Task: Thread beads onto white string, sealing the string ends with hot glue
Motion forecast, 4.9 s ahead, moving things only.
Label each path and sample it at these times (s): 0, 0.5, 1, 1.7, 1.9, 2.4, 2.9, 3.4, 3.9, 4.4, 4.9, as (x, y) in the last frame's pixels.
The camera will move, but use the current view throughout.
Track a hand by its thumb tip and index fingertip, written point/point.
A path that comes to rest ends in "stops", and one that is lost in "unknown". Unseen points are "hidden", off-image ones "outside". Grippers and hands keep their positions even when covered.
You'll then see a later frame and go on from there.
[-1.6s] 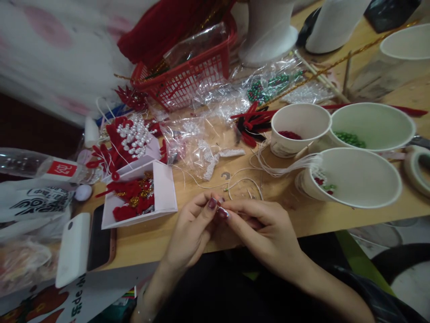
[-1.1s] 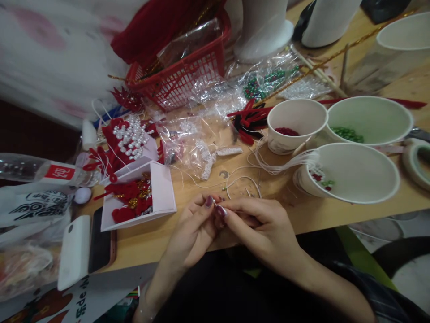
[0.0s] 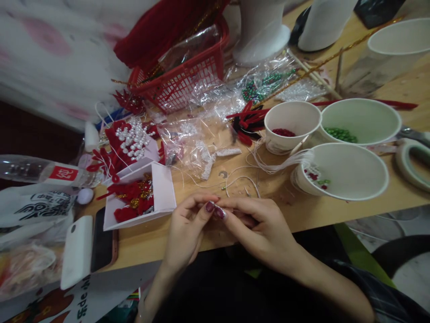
left hand: (217, 203)/(214, 201) (220, 206)/(214, 204) (220, 207)/(214, 205) (222, 211)/(214, 205) (218, 209)/(211, 206) (218, 210)/(214, 209) (216, 212)/(214, 209) (214, 213)/(213, 211) (216, 217)/(213, 213) stops
right hand: (220, 212)/(208, 208) (222, 211)/(209, 212) (222, 216)/(210, 212) (224, 216)/(211, 217) (224, 216)/(212, 212) (225, 213)/(214, 215) (225, 214)/(214, 217) (224, 216)/(213, 221) (226, 219)/(215, 225) (225, 217)/(217, 219) (225, 215)/(218, 221)

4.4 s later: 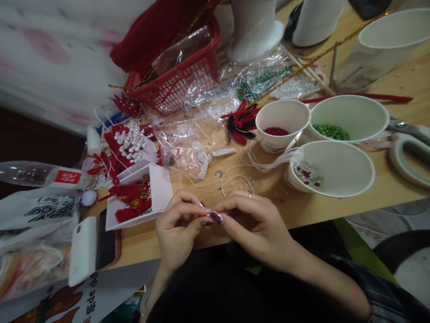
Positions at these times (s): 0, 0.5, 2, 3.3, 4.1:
white string with beads: (223, 191) (223, 191) (221, 191) (217, 195) (139, 228)
left hand: (210, 216)/(207, 213) (210, 216)/(208, 213) (208, 216)/(205, 211) (210, 220)/(205, 227) outside
right hand: (217, 216)/(209, 218) (217, 214)/(211, 220) (218, 216)/(208, 220) (215, 222)/(205, 228) (217, 199)/(216, 202)

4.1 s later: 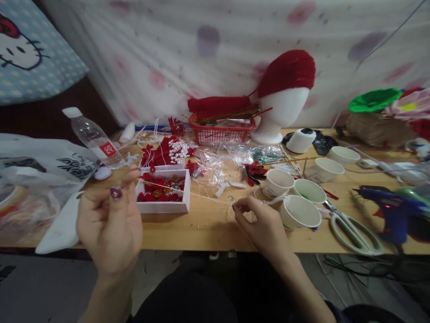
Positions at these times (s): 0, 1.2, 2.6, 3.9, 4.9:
white string with beads: (205, 197) (232, 213) (256, 198) (234, 208) (236, 208)
left hand: (130, 186)/(113, 191) (221, 231)/(234, 236) (285, 168)/(284, 172) (229, 216)/(232, 214) (233, 218)/(235, 216)
right hand: (238, 208)/(236, 210) (228, 235)/(222, 236) (253, 207)/(251, 227) (240, 210)/(237, 220) (240, 215)/(238, 223)

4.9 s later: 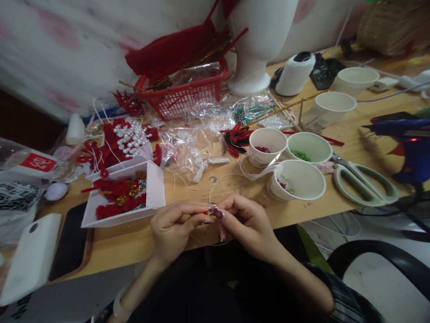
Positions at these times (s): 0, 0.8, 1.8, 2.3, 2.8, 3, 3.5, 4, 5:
white string with beads: (211, 199) (218, 194) (222, 192) (218, 191) (215, 195) (214, 196) stops
right hand: (216, 210)/(216, 219) (222, 210)/(221, 216) (224, 208)/(220, 215) (220, 209)/(214, 215) (215, 216)/(205, 215) (216, 214)/(204, 217) (218, 214)/(205, 216) (217, 217)/(207, 218) (217, 217)/(206, 222)

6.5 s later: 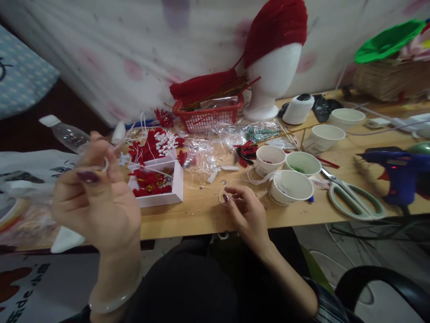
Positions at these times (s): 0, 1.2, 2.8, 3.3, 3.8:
white string with beads: (188, 187) (239, 192) (203, 211) (183, 206) (173, 203)
right hand: (227, 196)/(225, 191) (225, 201)/(221, 210) (228, 212)/(226, 203) (232, 158)/(235, 160) (226, 149)/(227, 165)

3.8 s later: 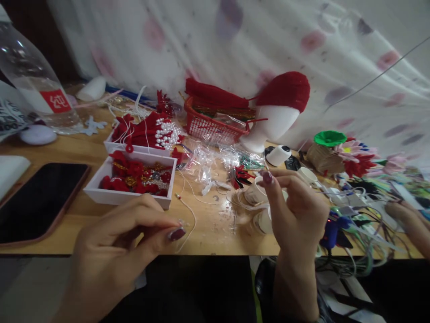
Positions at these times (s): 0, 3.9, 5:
white string with beads: (195, 220) (231, 221) (212, 208)
left hand: (171, 224)/(177, 226) (226, 221)/(227, 209) unknown
right hand: (268, 178)/(261, 192) (235, 217)/(220, 225) (221, 218)/(211, 222)

